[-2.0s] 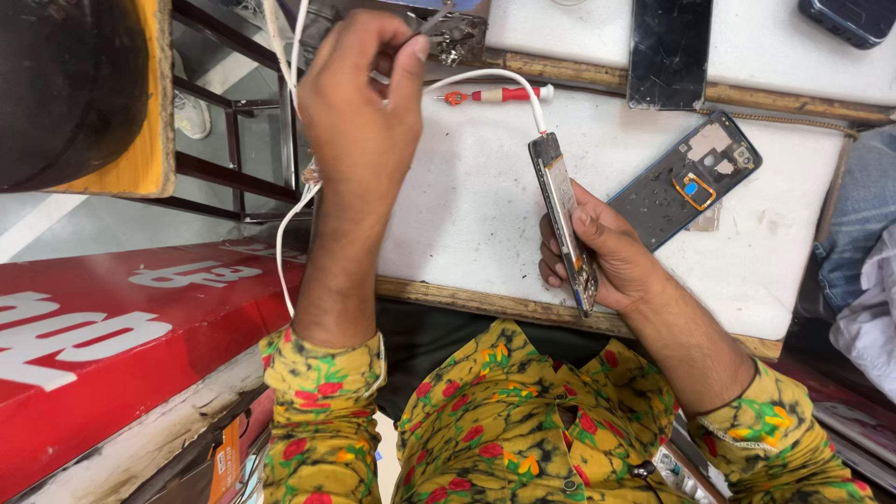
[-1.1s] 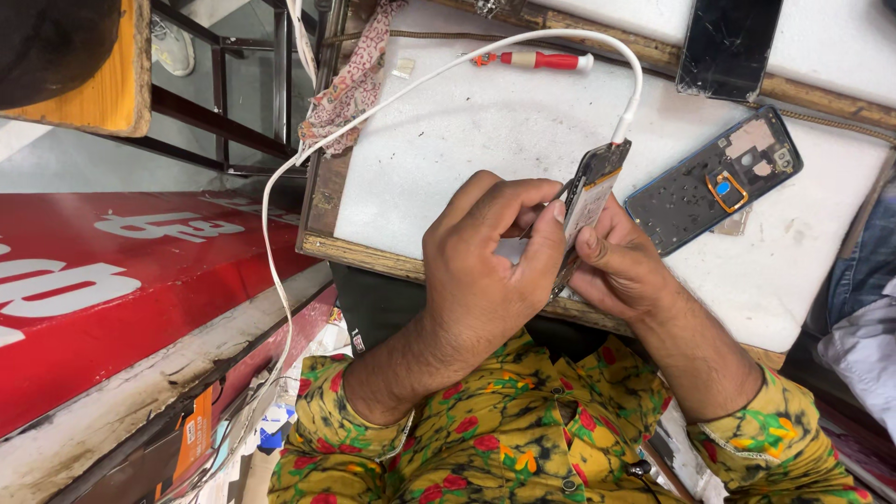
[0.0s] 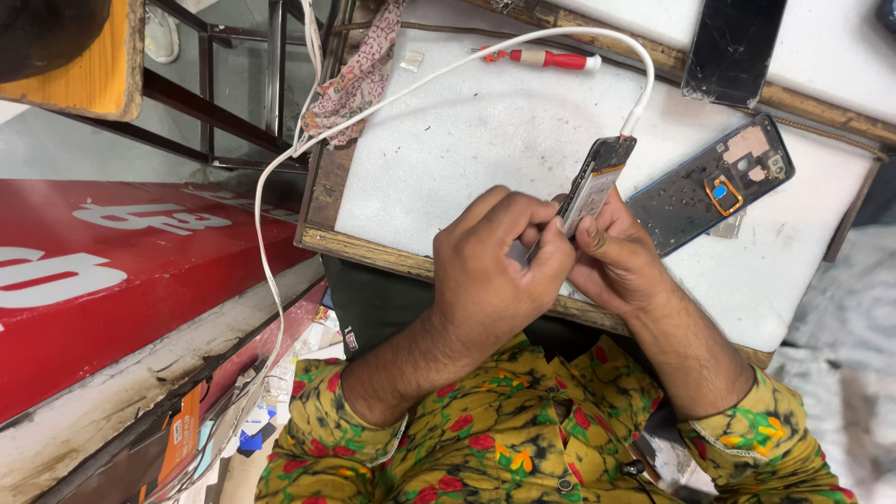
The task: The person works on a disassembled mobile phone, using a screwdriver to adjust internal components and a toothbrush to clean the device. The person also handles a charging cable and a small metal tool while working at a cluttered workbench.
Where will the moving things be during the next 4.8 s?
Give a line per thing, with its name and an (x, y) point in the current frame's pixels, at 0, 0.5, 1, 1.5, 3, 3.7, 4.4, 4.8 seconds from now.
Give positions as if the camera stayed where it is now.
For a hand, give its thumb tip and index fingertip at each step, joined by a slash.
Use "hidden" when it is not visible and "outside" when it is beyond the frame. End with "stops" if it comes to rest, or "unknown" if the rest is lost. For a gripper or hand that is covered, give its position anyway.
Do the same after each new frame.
opened phone with exposed battery: (591, 193) (593, 192) (590, 193) (586, 194) (552, 231) (520, 173) (562, 243) (554, 237)
white toothbrush: hidden hidden hidden hidden outside outside outside (564, 301)
white charging cable: (427, 78) (428, 77) (420, 74) (419, 70) (398, 69) (418, 65) (400, 93) (382, 89)
left hand: (555, 221)/(550, 209) (554, 223)/(549, 213) (547, 226)/(541, 217) (542, 237)/(535, 228) (678, 82)/(685, 36) outside outside (495, 352)/(522, 305)
right hand: (585, 222)/(562, 169) (592, 223)/(570, 185) (586, 222)/(567, 182) (589, 220)/(569, 181) (560, 212)/(530, 169) (567, 212)/(526, 190) (559, 218)/(533, 175) (562, 223)/(531, 172)

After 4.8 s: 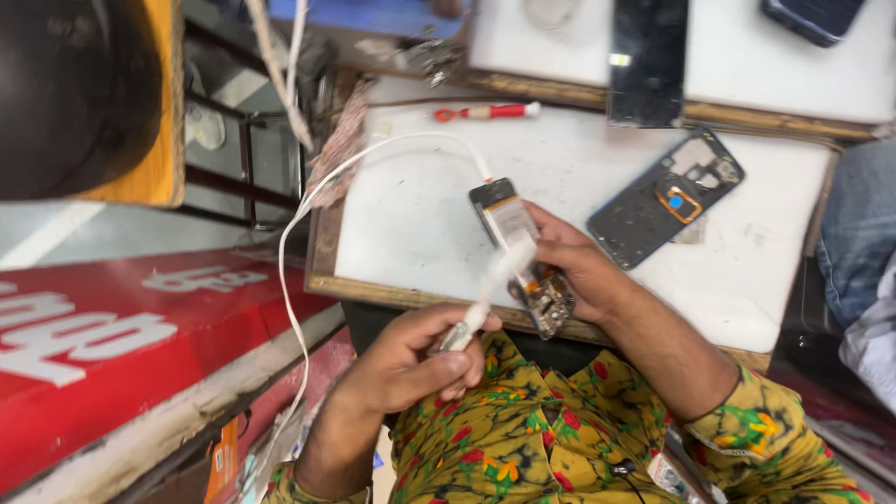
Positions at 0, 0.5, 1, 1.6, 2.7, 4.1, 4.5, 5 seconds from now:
opened phone with exposed battery: (522, 258) (522, 256) (536, 260) (540, 261) (544, 242) (547, 243) (550, 244) (556, 238)
white toothbrush: (486, 297) (460, 276) (481, 290) (466, 260) (421, 204) stops
small metal blade: hidden hidden hidden hidden hidden (493, 217) (494, 219) (510, 248)
white charging cable: (361, 153) (346, 166) (345, 171) (359, 159) (366, 150) (389, 139) (389, 141) (375, 150)
left hand: (463, 357)/(488, 316) (443, 287)/(444, 265) (446, 285)/(466, 263) (443, 284)/(465, 253) (414, 204)/(401, 185) (494, 231)/(488, 226) (493, 232)/(489, 233) (508, 252)/(498, 254)
right hand: (522, 243)/(498, 204) (524, 244)/(497, 208) (545, 249)/(492, 212) (543, 245)/(505, 209) (552, 233)/(520, 186) (548, 240)/(545, 175) (551, 242)/(552, 177) (554, 234)/(555, 178)

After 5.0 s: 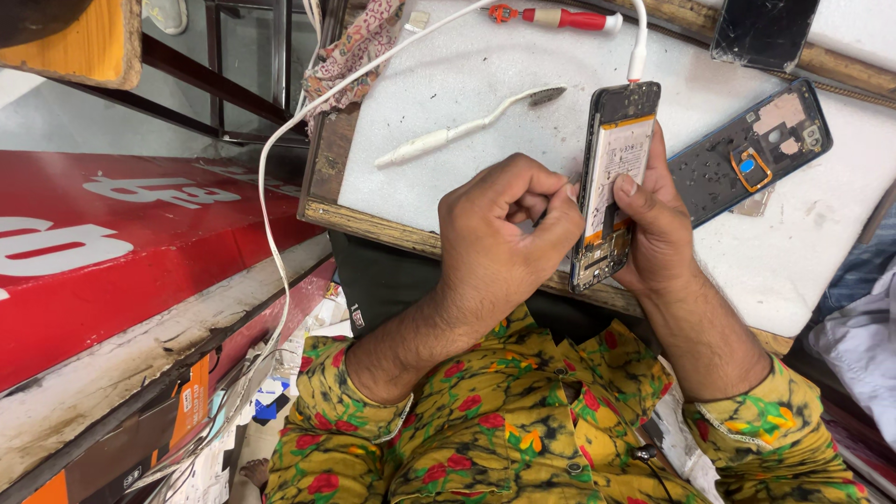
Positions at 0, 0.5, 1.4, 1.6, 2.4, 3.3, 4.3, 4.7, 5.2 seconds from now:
opened phone with exposed battery: (615, 185) (616, 182) (598, 196) (601, 193) (599, 190) (596, 187) (604, 184) (631, 200) (616, 204)
white toothbrush: (466, 129) (466, 129) (466, 129) (466, 129) (466, 129) (466, 129) (454, 108) (494, 203) (542, 202)
small metal blade: (573, 189) (569, 223) (545, 128) hidden hidden hidden (488, 178) stops
white charging cable: (406, 42) (385, 54) (378, 45) (374, 48) (368, 54) (360, 61) (411, 18) (412, 33) (405, 20)
left hand: (569, 193)/(557, 194) (569, 231)/(557, 232) (540, 147)/(537, 110) (538, 150)/(541, 124) (542, 171)/(541, 132) (546, 246)/(548, 212) (436, 150)/(424, 126) (466, 197)/(471, 172) (518, 229)/(527, 187)
right hand: (620, 179)/(622, 110) (624, 177)/(621, 109) (609, 196)/(600, 115) (608, 195)/(601, 112) (601, 190)/(608, 109) (597, 181)/(598, 106) (620, 171)/(582, 110) (649, 184)/(584, 115) (633, 186)/(573, 123)

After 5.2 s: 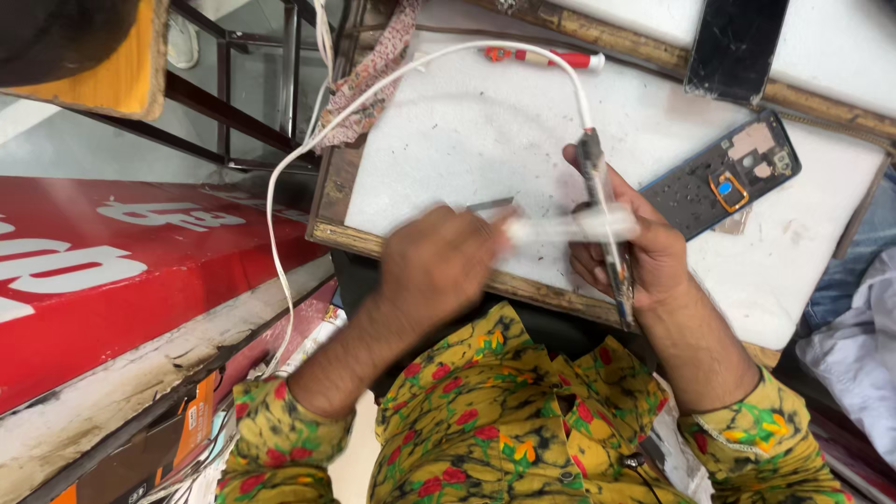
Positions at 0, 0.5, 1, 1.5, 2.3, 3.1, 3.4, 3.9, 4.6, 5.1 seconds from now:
opened phone with exposed battery: (606, 231) (611, 244) (589, 252) (573, 245) (560, 183) (563, 190) (569, 202) (562, 204) stops
white toothbrush: (539, 228) (515, 215) (453, 178) (463, 246) (387, 170) (456, 130) stops
small metal blade: (490, 204) (490, 204) (490, 204) (490, 204) (490, 204) (515, 201) (519, 153) (512, 152) (501, 151) (501, 154)
white charging cable: (413, 64) (409, 93) (394, 102) (397, 101) (353, 99) (365, 92) (364, 97) stops
left hand: (516, 253)/(524, 215) (470, 205)/(480, 178) (445, 214)/(441, 197) (494, 256)/(483, 213) (374, 199)/(363, 171) (501, 212)/(501, 197) (501, 164)/(504, 140) (499, 163)/(501, 145) (487, 156)/(493, 144) (490, 157)/(496, 142)
right hand: (621, 215)/(565, 156) (631, 229)/(566, 163) (608, 258)/(568, 184) (579, 260)/(578, 190) (558, 201)/(577, 163) (576, 212)/(594, 190) (570, 219)/(587, 201) (567, 223)/(582, 206) stops

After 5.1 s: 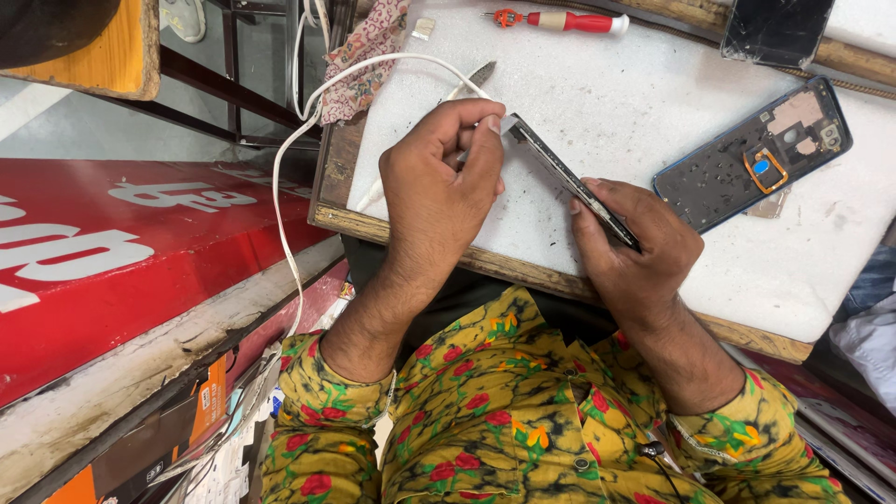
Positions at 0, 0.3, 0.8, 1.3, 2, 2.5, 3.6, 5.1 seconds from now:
white toothbrush: (451, 95) (451, 95) (451, 95) (451, 95) (451, 95) (384, 141) (472, 159) (466, 227)
small metal blade: (505, 125) (513, 128) (561, 175) (579, 191) (499, 153) (445, 155) stops
white charging cable: (353, 69) (354, 65) (354, 66) (351, 64) (352, 69) (352, 65) (344, 65) (402, 129)
left hand: (495, 129)/(502, 112) (510, 133)/(514, 112) (543, 167)/(545, 145) (564, 193)/(566, 172) (497, 163)/(495, 141) (358, 185)/(348, 162) (456, 181)/(451, 154) (473, 242)/(475, 202)

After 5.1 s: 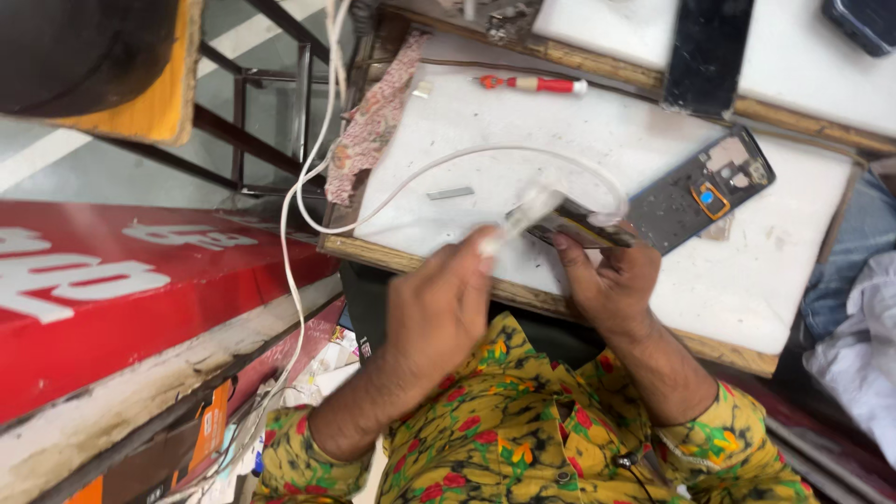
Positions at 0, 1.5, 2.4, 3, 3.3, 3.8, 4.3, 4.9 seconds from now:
opened phone with exposed battery: (574, 227) (559, 228) (567, 235) (595, 212) (595, 221) (599, 234) stops
white toothbrush: (504, 234) (551, 269) (586, 309) (442, 145) (432, 155) stops
small metal blade: (449, 193) (449, 193) (449, 193) (449, 193) (469, 198) (537, 216) (561, 208) (562, 208)
white charging cable: (420, 171) (421, 177) (428, 179) (463, 114) (452, 136) (454, 179) stops
left hand: (486, 265)/(489, 230) (532, 316)/(545, 263) (556, 334)/(566, 293) (442, 178)/(448, 153) (450, 206)/(456, 190) (545, 244)/(563, 205) (560, 254)/(575, 204) (557, 246)/(571, 203)
right hand: (563, 241)/(570, 222) (555, 248)/(563, 230) (556, 250)/(571, 234) (585, 221)/(604, 205) (588, 229)/(604, 215) (582, 239)/(596, 220) stops

